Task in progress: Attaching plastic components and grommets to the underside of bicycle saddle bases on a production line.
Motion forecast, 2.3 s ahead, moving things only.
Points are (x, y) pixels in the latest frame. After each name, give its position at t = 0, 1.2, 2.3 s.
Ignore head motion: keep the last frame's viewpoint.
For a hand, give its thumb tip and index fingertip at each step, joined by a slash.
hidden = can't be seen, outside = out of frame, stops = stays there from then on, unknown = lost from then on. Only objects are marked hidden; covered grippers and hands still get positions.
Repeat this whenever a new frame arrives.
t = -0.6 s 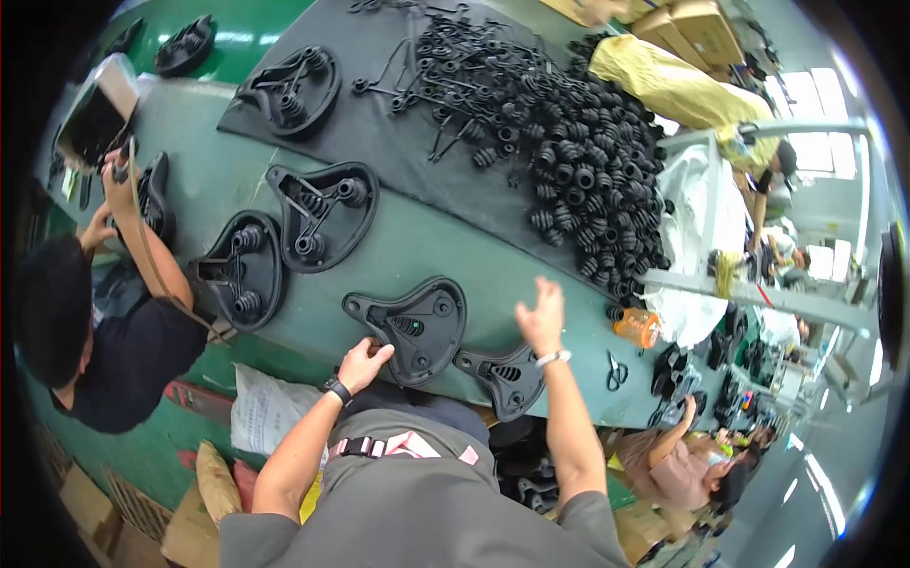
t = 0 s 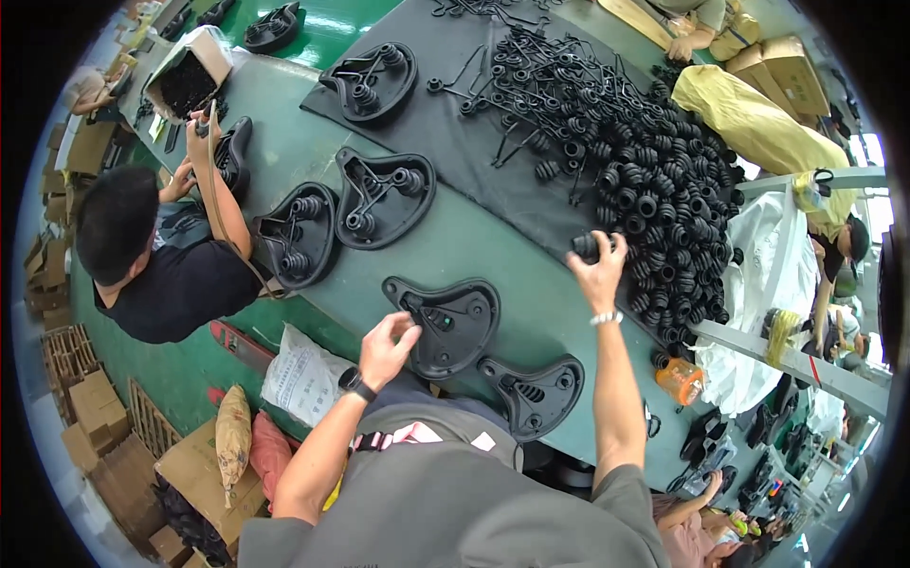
black ribbed saddle spring: (584, 247) (477, 305) (486, 310)
black ribbed saddle spring: (400, 334) (447, 357) (454, 361)
left hand: (416, 331)/(407, 314) (446, 374)/(453, 343) (446, 310)/(441, 293)
right hand: (574, 260)/(594, 237) (471, 316)/(482, 290) (588, 260)/(577, 273)

